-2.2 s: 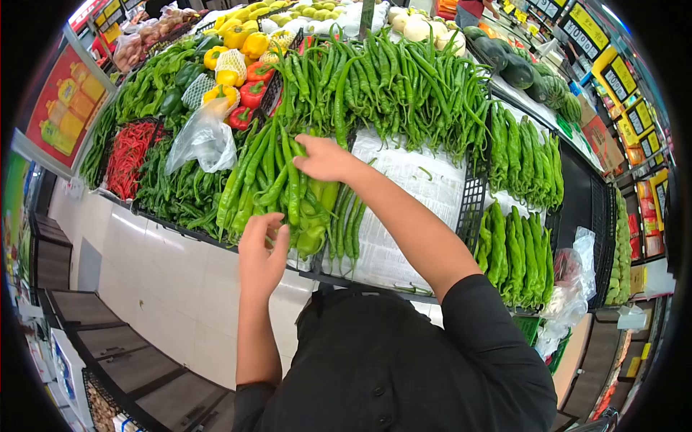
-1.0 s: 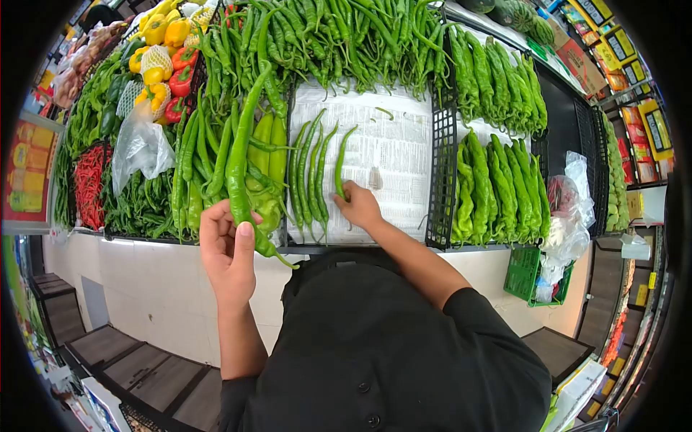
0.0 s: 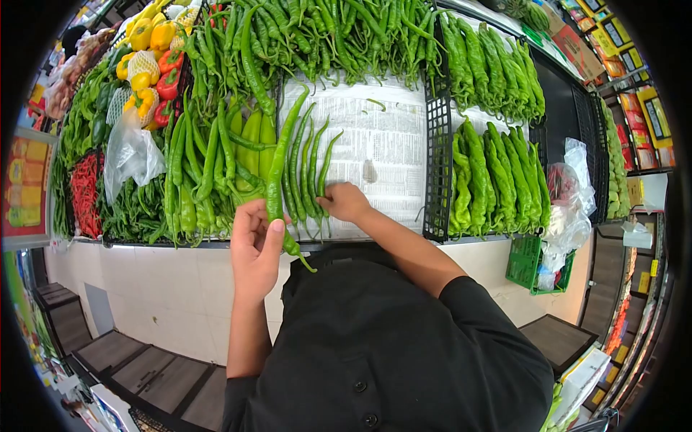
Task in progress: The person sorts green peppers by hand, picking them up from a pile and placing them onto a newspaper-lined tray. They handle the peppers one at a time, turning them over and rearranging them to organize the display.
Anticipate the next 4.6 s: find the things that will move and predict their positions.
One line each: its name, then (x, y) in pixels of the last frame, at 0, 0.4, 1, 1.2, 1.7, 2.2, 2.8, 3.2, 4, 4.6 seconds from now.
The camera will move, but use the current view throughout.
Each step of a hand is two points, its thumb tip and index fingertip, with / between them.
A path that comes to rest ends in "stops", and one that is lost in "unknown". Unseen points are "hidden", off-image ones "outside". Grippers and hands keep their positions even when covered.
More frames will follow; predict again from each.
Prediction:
long curved green pepper: (277, 167) (277, 167) (273, 167) (276, 166) (284, 168) (346, 172) (334, 164) (334, 165) (330, 159) (328, 160)
left hand: (277, 221)/(272, 203) (279, 221)/(272, 203) (277, 220)/(269, 202) (280, 218)/(274, 202) (289, 213)/(280, 197) (344, 199)/(340, 188) (323, 205)/(319, 177) (312, 197)/(302, 171) (310, 192)/(309, 164) (303, 195)/(301, 166)
right hand: (319, 202)/(329, 201) (306, 204)/(293, 181) (307, 215)/(293, 193) (308, 212)/(294, 189) (311, 206)/(297, 180) (341, 195)/(339, 190) (329, 192)/(337, 188) (328, 198)/(339, 184) (326, 195)/(335, 173) (331, 201)/(339, 182)

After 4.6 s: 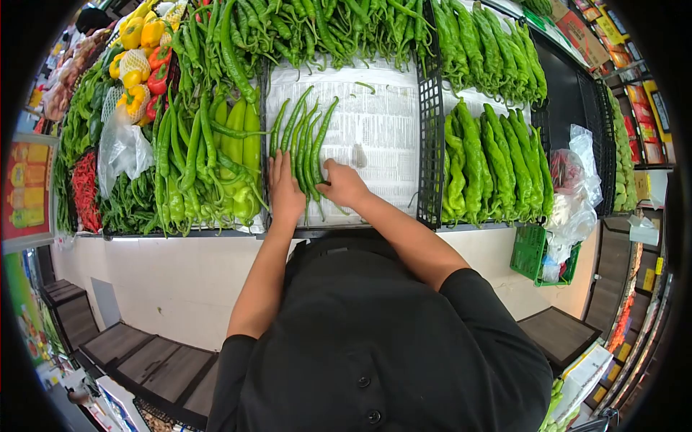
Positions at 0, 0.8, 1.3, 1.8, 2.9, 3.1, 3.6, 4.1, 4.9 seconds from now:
slender green pepper: (308, 153) (304, 149) (296, 152) (290, 150) (278, 152) (274, 159) stops
left hand: (290, 181)/(286, 152) (299, 223)/(302, 209) (294, 233)/(295, 220) (299, 233)/(288, 213) (300, 233)/(289, 210) (300, 233)/(294, 209) (303, 234)/(308, 214) stops
right hand: (319, 187)/(328, 168) (310, 188)/(305, 172) (307, 196)/(292, 195) (305, 196)/(290, 196) (302, 200)/(288, 189) (314, 204)/(299, 190) (311, 198)/(298, 182) (311, 199)/(298, 181) (315, 201)/(306, 178)

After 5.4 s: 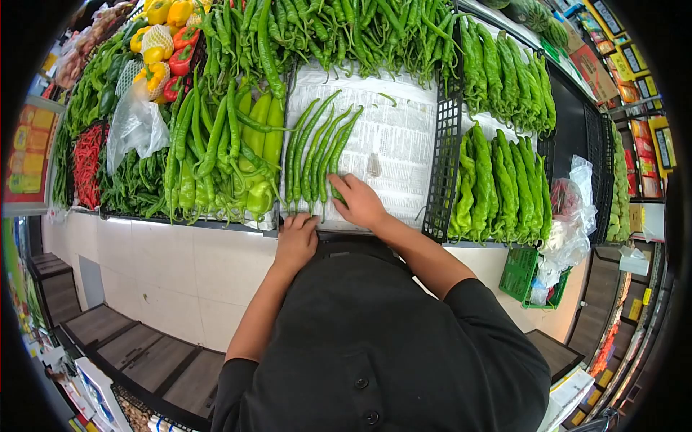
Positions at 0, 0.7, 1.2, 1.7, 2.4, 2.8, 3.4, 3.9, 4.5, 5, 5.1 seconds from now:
straight green pepper: hidden hidden hidden hidden hidden (212, 107) (303, 66) (388, 143) (385, 166) (371, 167) (372, 167)
thin green pepper: hidden hidden hidden hidden hidden (198, 111) (243, 108) (375, 137) (372, 164) (357, 167) (357, 167)
curved green pepper with blunt end: hidden hidden hidden hidden hidden (211, 118) (221, 103) (345, 125) (311, 153) (308, 160) (309, 162)
left hand: (313, 234)/(317, 219) (318, 232)/(321, 220) (320, 230)/(321, 221) (316, 233)/(317, 218) (197, 152)/(190, 135) (214, 131)/(199, 110) (258, 121)/(251, 105) (361, 154)/(359, 136) (327, 147)/(328, 139) (323, 158)/(325, 151) (325, 159)/(327, 153)
right hand: (336, 202)/(332, 177) (333, 190)/(339, 163) (333, 197)/(332, 170) (332, 194)/(334, 166) (221, 142)/(217, 117) (220, 132)/(221, 90) (297, 125)/(308, 88) (361, 168)/(360, 135) (359, 188)/(363, 175) (353, 193)/(359, 181) (356, 195)/(361, 183)

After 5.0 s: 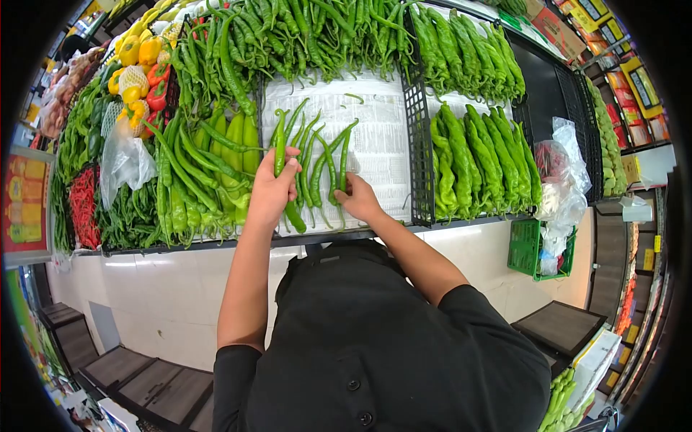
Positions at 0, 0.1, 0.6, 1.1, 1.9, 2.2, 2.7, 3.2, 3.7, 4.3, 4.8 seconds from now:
straight green pepper: (344, 162) (344, 162) (337, 164) (339, 163) (340, 165) (339, 162) (314, 149) (301, 159) stops
thin green pepper: (330, 164) (330, 164) (327, 166) (328, 165) (328, 162) (327, 158) (305, 150) (293, 162) stops
curved green pepper with blunt end: (281, 165) (281, 166) (286, 167) (293, 167) (379, 136) (372, 142) (386, 133) (381, 137) (359, 144) (337, 147) (366, 139)
left hand: (294, 160)/(296, 154) (296, 161)/(298, 156) (300, 164)/(303, 160) (304, 161)/(310, 159) (338, 184)/(330, 171) (342, 188)/(329, 167) (321, 174)/(303, 153) (304, 189)/(291, 169) stops
right hand: (336, 193)/(340, 180) (339, 194)/(342, 182) (335, 195)/(341, 184) (339, 196)/(347, 183) (368, 168)/(370, 160) (366, 172)/(367, 163) (373, 167)/(373, 159) (365, 171)/(365, 165) (346, 179)/(346, 173) (331, 178)/(334, 174) (356, 159)/(346, 158)

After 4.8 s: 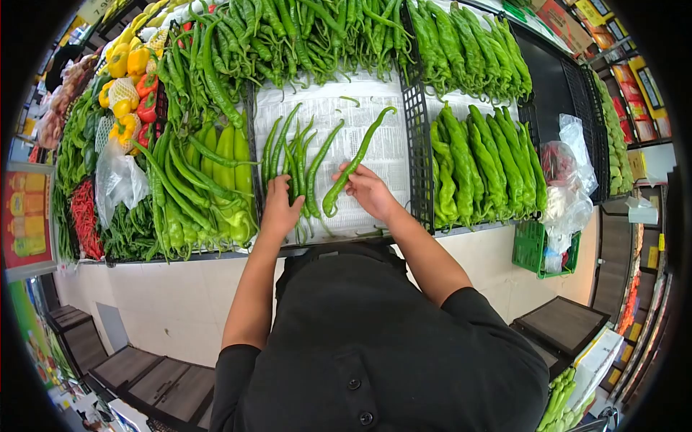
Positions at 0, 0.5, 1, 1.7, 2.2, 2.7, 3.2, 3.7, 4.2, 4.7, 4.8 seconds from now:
curved green pepper with blunt end: (355, 162) (342, 161) (327, 159) (325, 160) (319, 171) stops
long arched green pepper: hidden hidden hidden hidden (185, 183) (176, 179) (165, 170) (168, 125) (387, 168) (338, 164) (337, 163)
long straight green pepper: (169, 187) (169, 187) (169, 187) (169, 187) (169, 187) (164, 181) (143, 194) (162, 192) (159, 195) stops
left hand: (301, 198)/(287, 177) (301, 197)/(287, 177) (301, 196)/(288, 178) (302, 201)/(286, 179) (176, 207)/(172, 209) (173, 198)/(162, 194) (150, 215)/(137, 200) (162, 204)/(152, 189) stops
right hand: (351, 170)/(341, 168) (330, 182)/(340, 177) (321, 178)/(333, 169) (318, 175)/(331, 170) (310, 177)/(318, 169) (202, 215)/(189, 190) (178, 177)/(184, 165) (229, 151)/(215, 148) (372, 202)/(374, 196) (341, 215)/(353, 208) (341, 214)/(352, 207)

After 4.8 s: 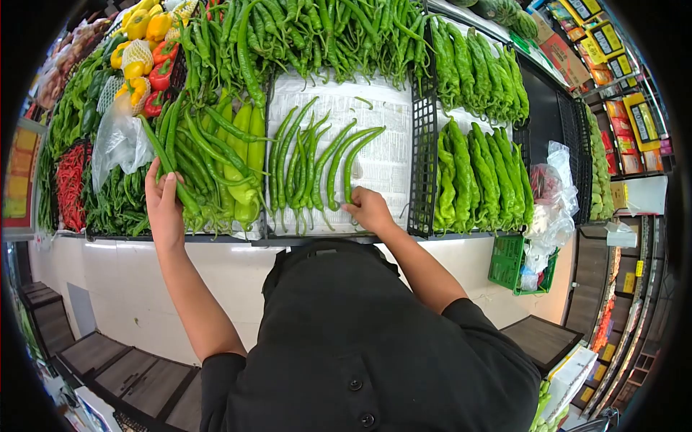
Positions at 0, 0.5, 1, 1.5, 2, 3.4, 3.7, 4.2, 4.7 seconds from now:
long straight green pepper: (166, 165) (167, 163) (171, 167) (263, 128) (375, 149) (382, 158) (392, 153) (396, 152) (400, 156)
left hand: (170, 171)/(160, 157) (172, 173)/(163, 158) (176, 174)/(165, 155) (301, 175)/(293, 139) (381, 172)/(370, 165) (341, 205)/(352, 181) stops
right hand: (344, 208)/(355, 204) (346, 212)/(349, 204) (346, 206)/(347, 203) (359, 175)/(358, 170) (370, 191)/(375, 180) (381, 185)/(383, 178) (395, 184)/(399, 177) (403, 188)/(398, 164) (402, 187)/(398, 185)

